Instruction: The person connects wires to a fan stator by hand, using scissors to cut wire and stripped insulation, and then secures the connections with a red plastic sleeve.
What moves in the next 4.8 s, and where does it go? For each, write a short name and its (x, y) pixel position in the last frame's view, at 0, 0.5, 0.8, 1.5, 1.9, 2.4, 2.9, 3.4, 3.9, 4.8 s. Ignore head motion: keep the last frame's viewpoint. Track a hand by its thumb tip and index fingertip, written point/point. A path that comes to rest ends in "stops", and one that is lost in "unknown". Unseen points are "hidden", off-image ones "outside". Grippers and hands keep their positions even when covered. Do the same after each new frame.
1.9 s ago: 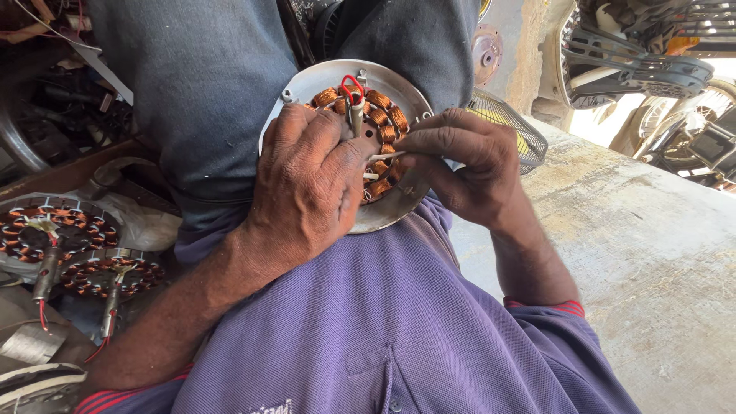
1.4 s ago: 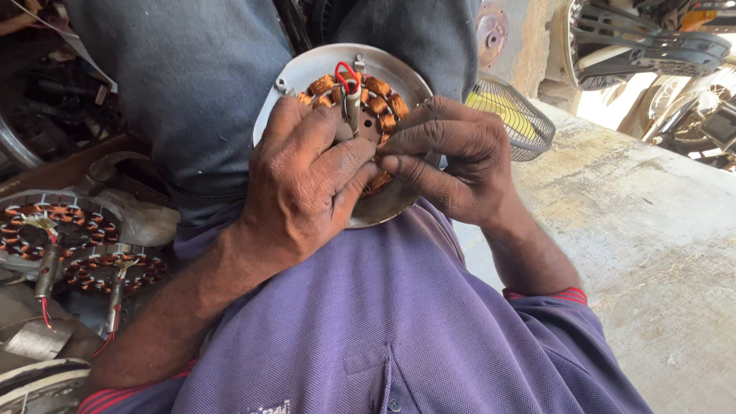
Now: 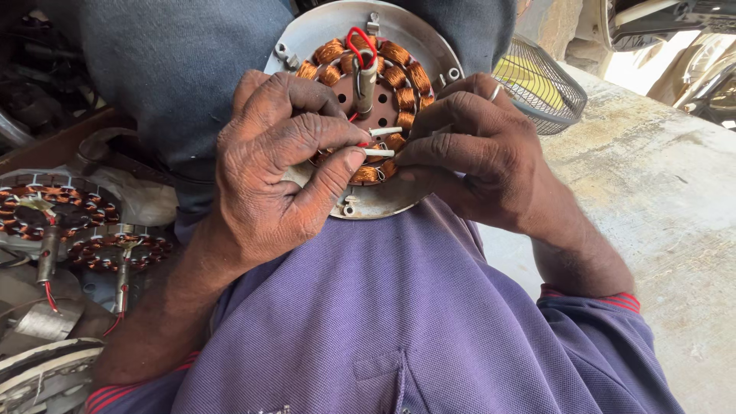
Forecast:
copper-wound fan stator in round metal housing: (361, 110) (343, 110) (337, 115) (331, 117) (327, 116) (322, 112) (324, 112) (332, 113) stops
left hand: (365, 154)/(362, 138) (377, 153)/(373, 139) (378, 148)/(363, 135) (389, 155)/(377, 135) (389, 158)/(371, 141) (383, 157)/(378, 140) (387, 159)/(380, 129) (379, 149)/(365, 142) (388, 154)/(374, 141) (392, 157)/(377, 138)
right hand: (405, 186)/(404, 154) (407, 163)/(403, 136) (408, 159)/(399, 139) (405, 152)/(396, 128) (403, 161)/(397, 134) (431, 116)/(441, 137) (397, 138)/(406, 127) (407, 165)/(416, 128) (403, 157)/(419, 138) (413, 152)/(420, 138)

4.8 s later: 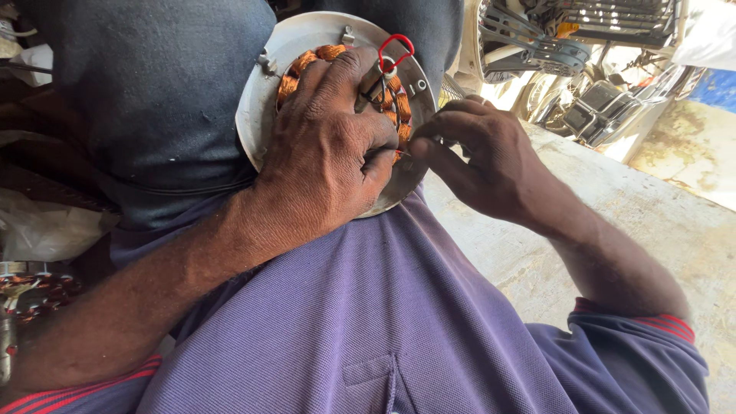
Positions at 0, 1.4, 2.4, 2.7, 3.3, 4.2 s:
right hand: (413, 155)/(416, 143) (415, 169)/(419, 134) (411, 148)/(410, 165) (426, 142)/(423, 156) (416, 172)/(407, 156) (411, 144)/(412, 160)

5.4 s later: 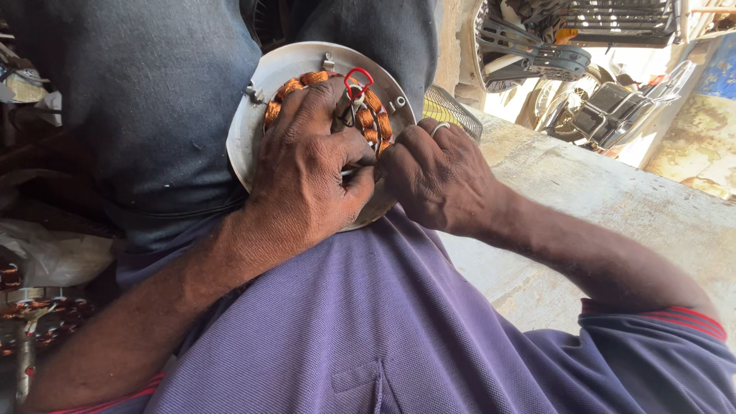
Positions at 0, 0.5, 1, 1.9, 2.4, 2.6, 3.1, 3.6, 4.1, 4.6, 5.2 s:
copper-wound fan stator in round metal housing: (322, 136) (323, 134) (324, 134) (329, 138) (341, 133) (351, 127) (363, 124) (363, 124) (367, 125) (375, 123) (359, 126)
short white insulating sleeve: hidden hidden hidden (371, 145) (380, 142) (385, 139) (394, 139) (394, 139) (397, 142) (391, 147) (379, 153)
short white insulating sleeve: hidden hidden hidden hidden hidden (360, 165) (370, 164) (375, 162) (379, 160) (384, 158) (392, 161)
left hand: (367, 173)/(357, 160) (370, 172)/(358, 160) (370, 173)/(358, 159) (365, 174)/(364, 154) (378, 170)/(373, 156) (385, 168)/(381, 154) (395, 171)/(390, 157) (396, 174)/(391, 155) (403, 179)/(395, 157) (368, 171)/(383, 145) (365, 165)/(378, 145)
right hand: (386, 182)/(390, 160) (386, 168)/(405, 168) (399, 187)/(386, 177) (378, 183)/(390, 166) (415, 171)/(417, 134) (411, 178)/(401, 143) (408, 178)/(399, 147) (406, 183)/(400, 150) (400, 185)/(398, 158) (396, 189)/(392, 160) (397, 190)/(395, 166)

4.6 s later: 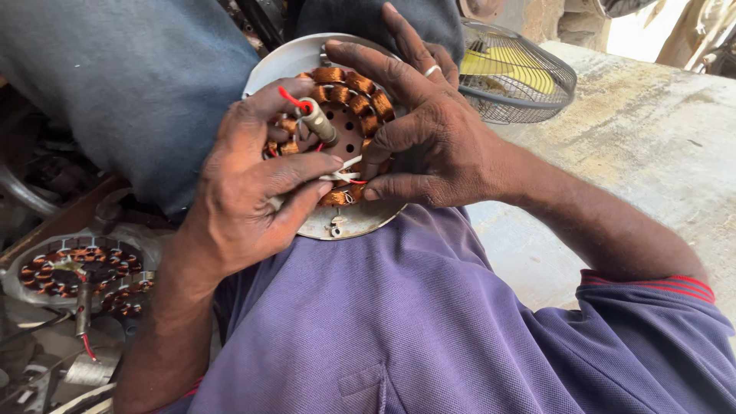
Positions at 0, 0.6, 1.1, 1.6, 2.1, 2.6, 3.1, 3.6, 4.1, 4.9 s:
left hand: (331, 190)/(335, 165) (320, 188)/(327, 167) (344, 188)/(351, 170) (344, 190)/(351, 172) (357, 200)/(358, 177) (342, 192)/(347, 169) (347, 192)/(355, 172) (345, 186)/(350, 170) (349, 180)/(355, 167) (354, 176)/(360, 160)
right hand: (373, 202)/(364, 171) (377, 201)/(370, 176) (374, 199)/(371, 174) (374, 202)/(377, 181) (374, 199)/(374, 175) (372, 187)/(372, 162) (373, 185)/(375, 155) (372, 183)/(373, 156) (375, 183)/(372, 157) (375, 180)/(375, 150)

